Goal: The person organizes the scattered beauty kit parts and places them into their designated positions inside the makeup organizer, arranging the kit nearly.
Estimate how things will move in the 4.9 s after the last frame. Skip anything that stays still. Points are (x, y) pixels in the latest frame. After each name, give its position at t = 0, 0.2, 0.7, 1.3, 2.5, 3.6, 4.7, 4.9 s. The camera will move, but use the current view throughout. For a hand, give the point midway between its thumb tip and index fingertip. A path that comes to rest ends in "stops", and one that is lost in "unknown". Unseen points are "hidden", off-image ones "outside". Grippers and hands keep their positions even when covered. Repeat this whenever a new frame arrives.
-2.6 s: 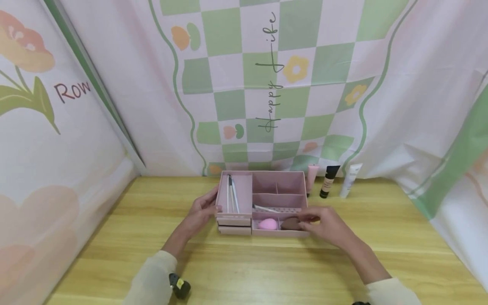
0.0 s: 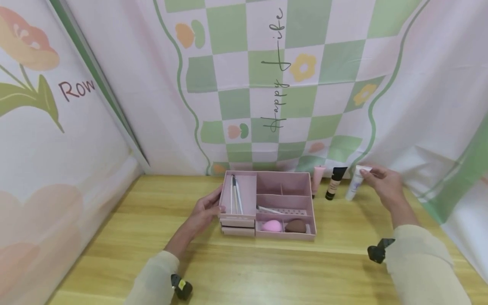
white cosmetic tube: (355, 182) (355, 182) (357, 178) (365, 164) (334, 152) (286, 168) (274, 182) (275, 182)
right hand: (370, 171) (370, 171) (372, 164) (384, 148) (350, 135) (299, 152) (285, 173) (285, 174)

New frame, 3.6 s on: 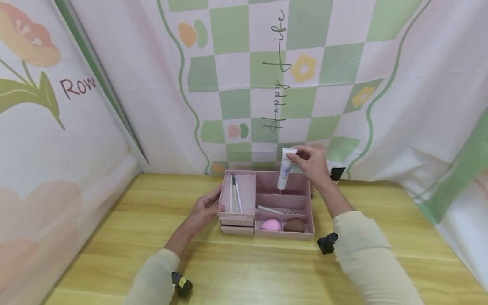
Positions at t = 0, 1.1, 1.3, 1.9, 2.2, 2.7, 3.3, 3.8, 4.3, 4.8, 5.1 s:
white cosmetic tube: (286, 168) (273, 182) stops
black and beige foundation tube: (336, 175) (336, 175) (336, 175) (336, 175) (336, 175) (336, 175) (336, 175) (336, 175) (336, 175) (331, 184) (333, 184)
right hand: (298, 152) (284, 173) (284, 174) (284, 175) (286, 174) (293, 171) (322, 161) (354, 157) (347, 163) (344, 171) (346, 171)

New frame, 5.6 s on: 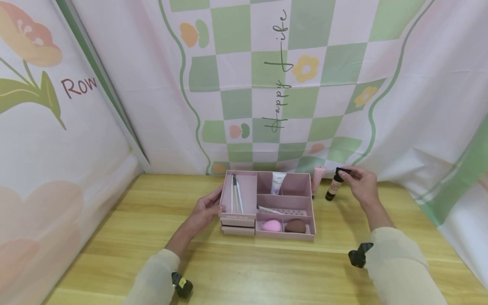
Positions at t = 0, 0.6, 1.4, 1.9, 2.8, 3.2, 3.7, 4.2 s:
black and beige foundation tube: (336, 184) (339, 174) (334, 166) (317, 168) (295, 180) (292, 184) stops
right hand: (350, 171) (353, 161) (350, 151) (330, 153) (306, 169) (302, 175) stops

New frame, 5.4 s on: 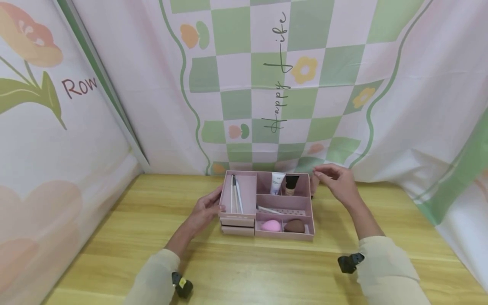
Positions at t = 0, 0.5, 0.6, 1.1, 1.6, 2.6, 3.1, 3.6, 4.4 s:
pink tube with black cap: (315, 184) (315, 184) (315, 184) (317, 182) (316, 183) (320, 177) (324, 167) (323, 166) (306, 183)
right hand: (325, 171) (339, 170) (338, 170) (330, 170) (326, 172) (331, 166) (340, 154) (334, 151) (319, 173)

